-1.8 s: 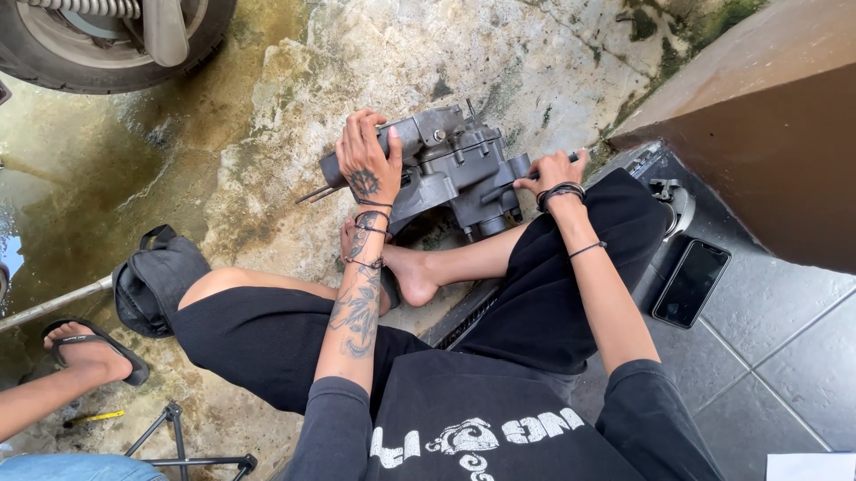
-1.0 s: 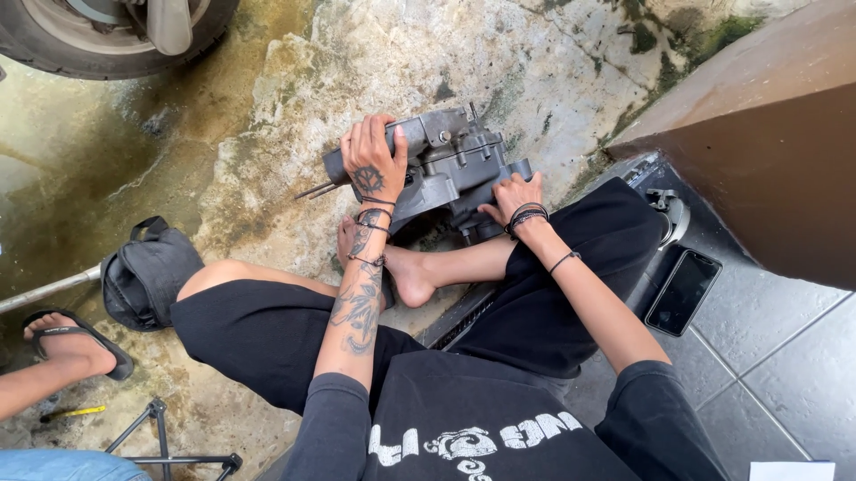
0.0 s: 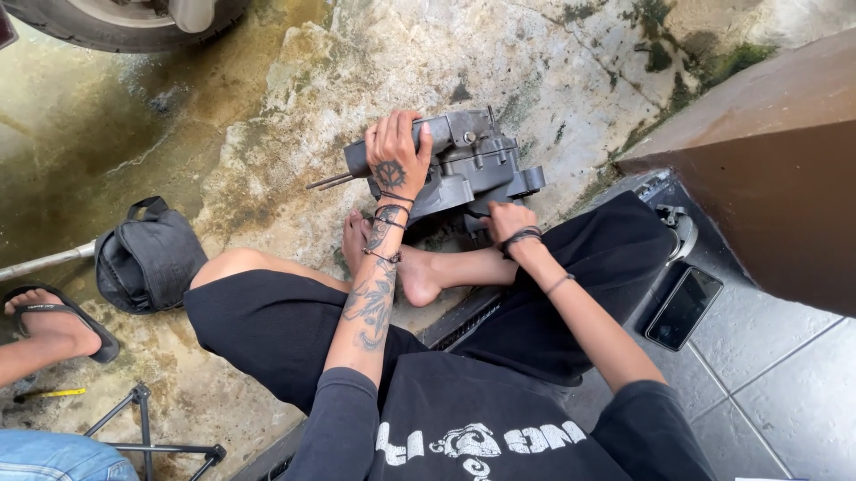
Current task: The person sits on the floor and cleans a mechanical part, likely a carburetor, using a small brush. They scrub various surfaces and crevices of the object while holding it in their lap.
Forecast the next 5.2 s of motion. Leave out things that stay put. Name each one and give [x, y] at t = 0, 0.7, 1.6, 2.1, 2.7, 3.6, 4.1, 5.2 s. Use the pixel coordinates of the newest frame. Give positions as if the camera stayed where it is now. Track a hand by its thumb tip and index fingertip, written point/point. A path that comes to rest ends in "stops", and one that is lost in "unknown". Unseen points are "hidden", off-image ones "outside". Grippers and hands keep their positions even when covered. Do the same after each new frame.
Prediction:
gray metal engine casing: [455, 172] [454, 173] [453, 173] [455, 172] [452, 174] [470, 162] [468, 157] [467, 154]
small black brush: [479, 218] [450, 227] [528, 196] [520, 191] [516, 193] [535, 146] [532, 153] [535, 160]
right hand: [486, 222]/[493, 214] [448, 226]/[461, 225] [530, 196]/[539, 195] [521, 212]/[518, 197] [514, 203]/[515, 193] [544, 159]/[535, 147] [554, 157]/[550, 158] [557, 160]/[554, 158]

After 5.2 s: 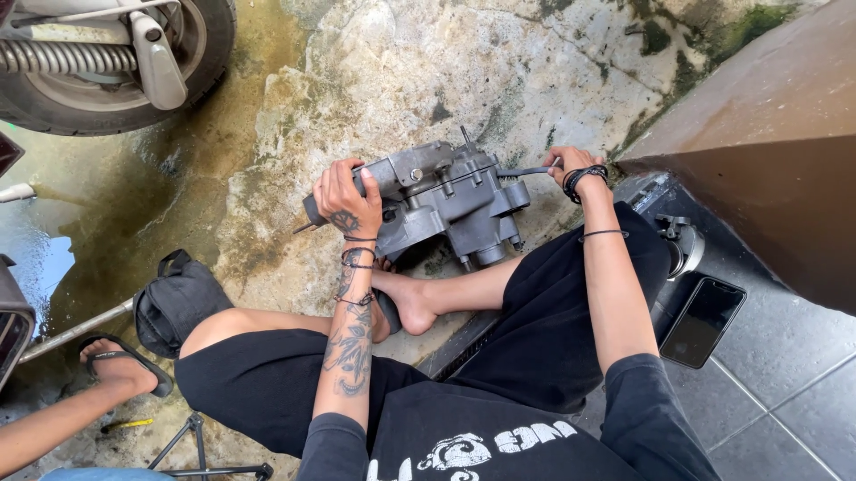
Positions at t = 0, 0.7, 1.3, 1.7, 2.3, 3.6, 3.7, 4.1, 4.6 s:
right hand: [549, 168]/[547, 166] [551, 171]/[549, 170] [539, 168]/[538, 173] [534, 175]/[535, 182] [534, 184]/[537, 190] [543, 182]/[540, 193] [543, 180]/[541, 188] [547, 173]/[547, 179] [543, 163]/[542, 162]

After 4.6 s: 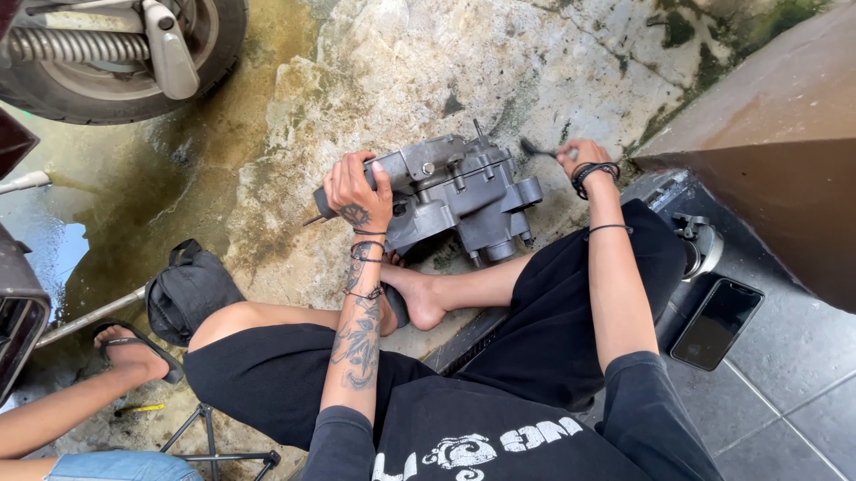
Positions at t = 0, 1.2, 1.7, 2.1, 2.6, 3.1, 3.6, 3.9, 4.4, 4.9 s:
small black brush: [546, 152] [540, 146] [513, 151] [514, 151] [517, 164] [516, 156] [523, 153] [519, 158] [516, 153] [509, 160]
right hand: [558, 158]/[557, 158] [542, 160]/[547, 155] [513, 163]/[514, 157] [516, 160]/[518, 154] [521, 173]/[520, 166] [521, 165]/[520, 161] [524, 164]/[527, 159] [523, 164]/[525, 161] [519, 158]/[522, 156] [508, 174]/[505, 161]

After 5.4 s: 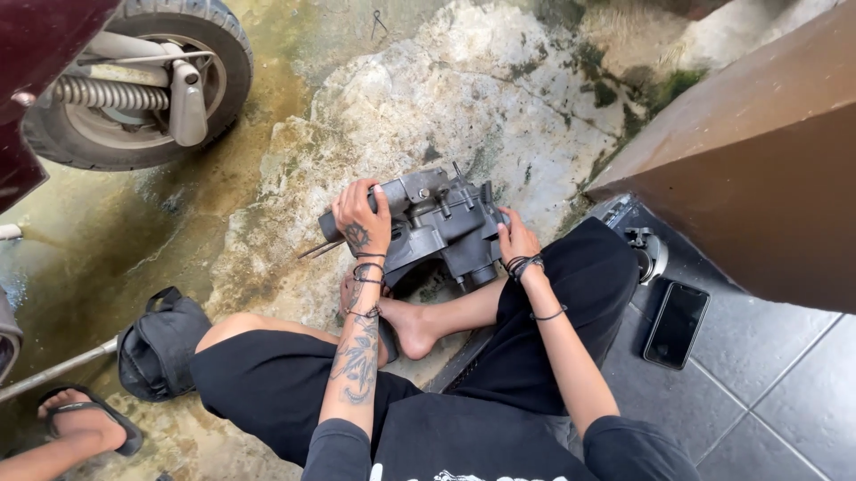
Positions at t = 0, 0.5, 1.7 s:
small black brush: [496, 210] [487, 239] [477, 239]
right hand: [502, 226]/[499, 208] [494, 248]/[489, 236] [476, 246]/[473, 236]

